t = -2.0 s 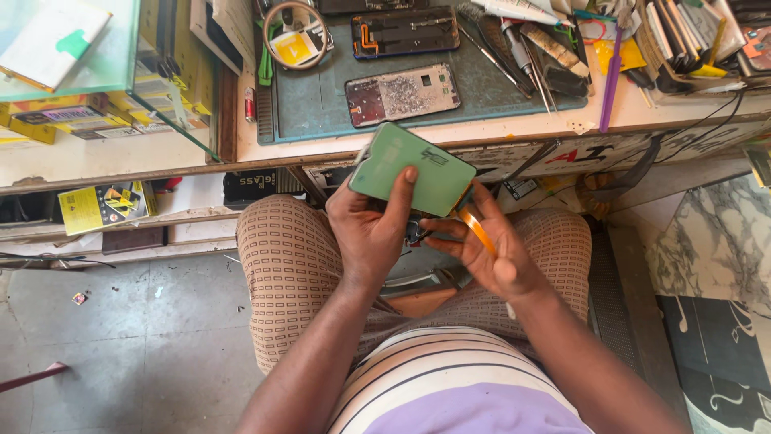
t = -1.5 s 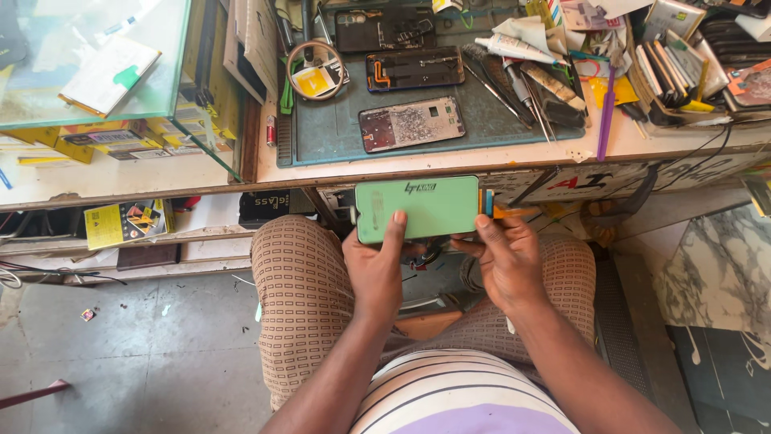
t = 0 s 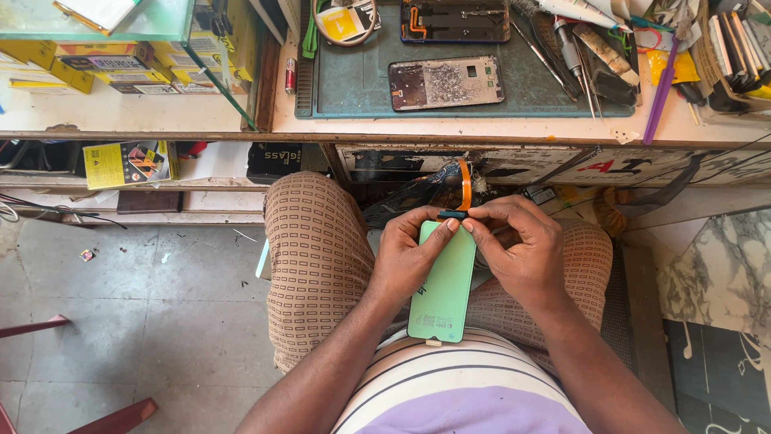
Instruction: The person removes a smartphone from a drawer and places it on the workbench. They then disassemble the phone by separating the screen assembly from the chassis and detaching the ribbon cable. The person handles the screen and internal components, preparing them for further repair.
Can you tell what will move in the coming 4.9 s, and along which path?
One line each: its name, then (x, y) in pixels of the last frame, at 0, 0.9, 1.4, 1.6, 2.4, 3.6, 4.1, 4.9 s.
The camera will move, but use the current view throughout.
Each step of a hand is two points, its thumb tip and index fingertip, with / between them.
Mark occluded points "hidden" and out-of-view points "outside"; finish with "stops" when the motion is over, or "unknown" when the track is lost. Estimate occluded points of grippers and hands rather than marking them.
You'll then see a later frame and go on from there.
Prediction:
green-backed phone screen with orange ribbon cable: (441, 280) (437, 280) (427, 272) (428, 271) (425, 271) (426, 276) (430, 280) (437, 279)
left hand: (454, 222)/(458, 225) (449, 225)/(453, 227) (431, 217)/(435, 220) (431, 216)/(435, 220) (428, 217)/(430, 221) (429, 216)/(431, 223) (438, 221)/(440, 232) (443, 218)/(447, 227)
right hand: (468, 225)/(472, 213) (481, 228)/(483, 220) (588, 144)/(591, 134) (606, 100)/(608, 89) (570, 50)/(587, 47) (564, 81)/(577, 69) (597, 86)/(601, 82) (503, 216)/(495, 202)

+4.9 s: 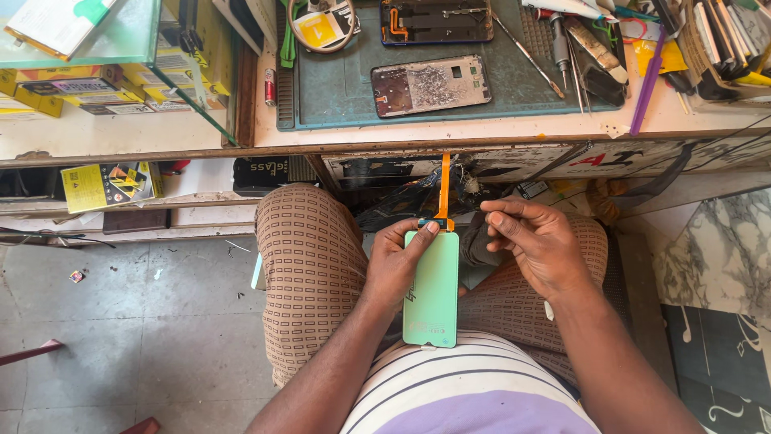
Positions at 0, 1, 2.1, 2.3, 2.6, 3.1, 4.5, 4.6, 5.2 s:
right hand: (496, 221)/(487, 207) (461, 233)/(458, 221) (459, 232)/(458, 224) (460, 233)/(458, 225) (459, 233)/(459, 224) (458, 234)/(458, 224) (453, 236)/(454, 228) stops

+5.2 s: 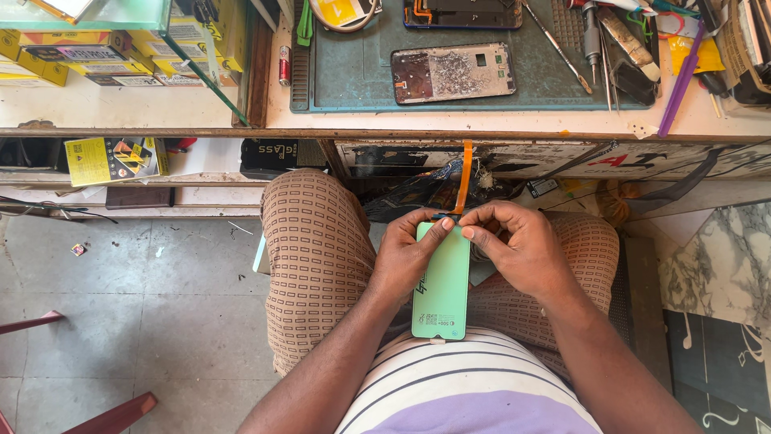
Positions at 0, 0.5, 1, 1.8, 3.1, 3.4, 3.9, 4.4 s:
green-backed phone screen with orange ribbon cable: (441, 281) (440, 282) (440, 280) (442, 282) (446, 262) (451, 253) (463, 249) (489, 246)
left hand: (450, 222)/(451, 222) (454, 226)/(454, 224) (468, 250)/(454, 220) (474, 257)/(458, 222) (471, 229)/(453, 205) (480, 218)/(461, 192) (492, 214)/(473, 187) (468, 220)/(491, 209)
right hand: (465, 233)/(464, 226) (468, 232)/(465, 226) (508, 225)/(506, 221) (510, 233)/(507, 214) (592, 196)/(585, 188) (538, 220)/(537, 200) (495, 260)/(480, 242) (500, 264)/(496, 248)

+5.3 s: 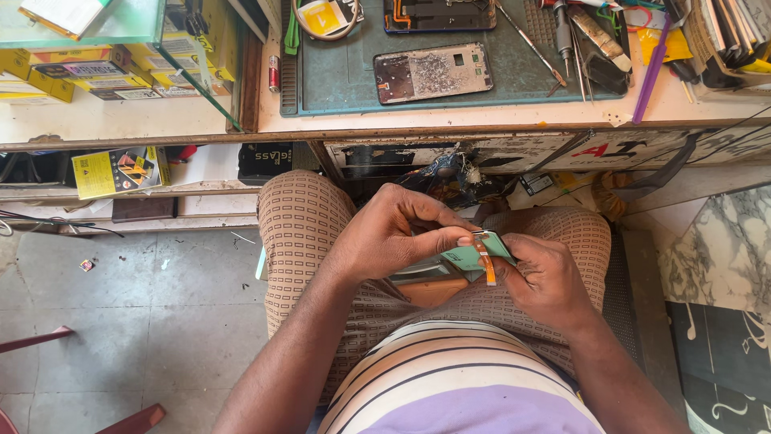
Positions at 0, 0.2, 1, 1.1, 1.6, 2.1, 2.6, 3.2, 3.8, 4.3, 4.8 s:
green-backed phone screen with orange ribbon cable: (477, 252) (477, 252) (472, 257) (474, 256) (470, 253) (469, 254) (468, 256) (468, 254) (473, 252) (452, 262) (447, 265)
left hand: (470, 241)/(471, 232) (471, 238)/(473, 233) (478, 234)/(477, 222) (479, 231)/(479, 218) (474, 214)/(475, 206) (469, 208)/(472, 203) (468, 209)/(470, 202) (461, 201)/(461, 202) (430, 194)/(474, 197) (392, 193)/(472, 191) (388, 193)/(464, 193)
right hand: (491, 262)/(485, 250) (490, 263)/(484, 251) (490, 274)/(479, 262) (492, 275)/(480, 265) (488, 276)/(477, 263) (504, 293)/(482, 270) (482, 250)/(474, 241) (492, 234)/(476, 243) (495, 240)/(484, 243) (469, 267)/(466, 253) (466, 288)/(470, 266)

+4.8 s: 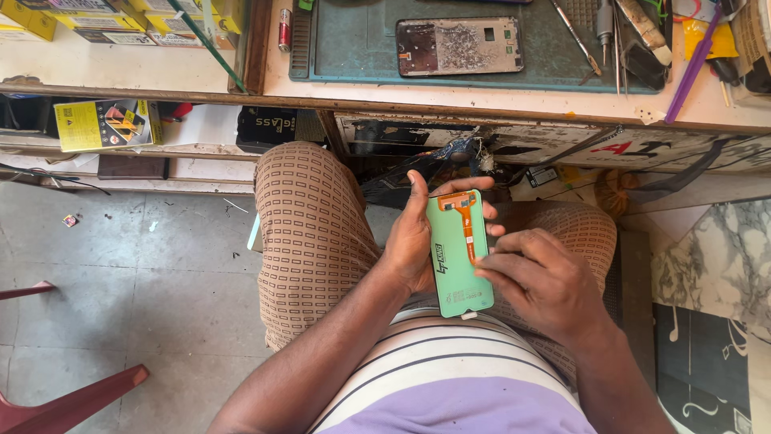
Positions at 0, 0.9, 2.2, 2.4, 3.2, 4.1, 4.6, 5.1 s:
green-backed phone screen with orange ribbon cable: (461, 253) (465, 271) (464, 273) (464, 273) (465, 274) (467, 275) (469, 247) (476, 256)
left hand: (406, 172)/(484, 180) (435, 183)/(495, 205) (446, 186)/(494, 213) (449, 186)/(495, 213) (453, 186)/(492, 214) (459, 185)/(498, 226) (427, 179)/(498, 185) (470, 208)/(517, 220)
right hand: (479, 279)/(487, 256) (483, 268)/(482, 240) (483, 247)/(483, 220) (483, 242)/(481, 219) (478, 237)/(485, 218) (486, 221)/(491, 212) (493, 253)/(503, 207) (491, 275)/(483, 264)

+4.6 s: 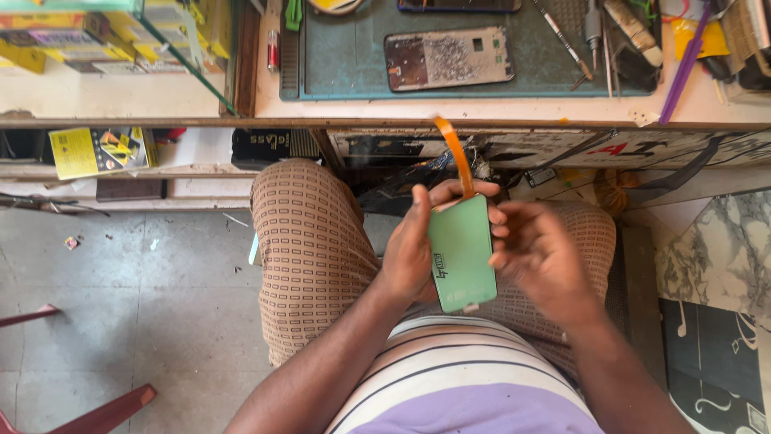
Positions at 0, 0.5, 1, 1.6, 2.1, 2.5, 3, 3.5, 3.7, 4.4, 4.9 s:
green-backed phone screen with orange ribbon cable: (461, 253) (469, 261) (470, 288) (470, 297) (472, 299) (469, 297) (470, 289) (464, 286) (465, 287) (467, 285) (469, 277)
left hand: (416, 187)/(488, 188) (458, 217)/(507, 225) (469, 256)/(501, 252) (472, 261)/(491, 255) (483, 275)/(505, 260) (479, 269)/(481, 266) (475, 252)/(475, 251) (469, 242)/(464, 252) (469, 241)/(464, 254) (472, 235)/(467, 245) (452, 213)/(462, 243)
right hand: (487, 257)/(495, 210) (486, 278)/(478, 267) (486, 305)/(486, 297) (485, 316)/(479, 310) (486, 317)/(477, 308) (488, 315)/(477, 309) (487, 311)/(479, 308) (492, 315)/(474, 298) (504, 311)/(478, 293) (483, 300)/(473, 287) (489, 288)/(472, 277)

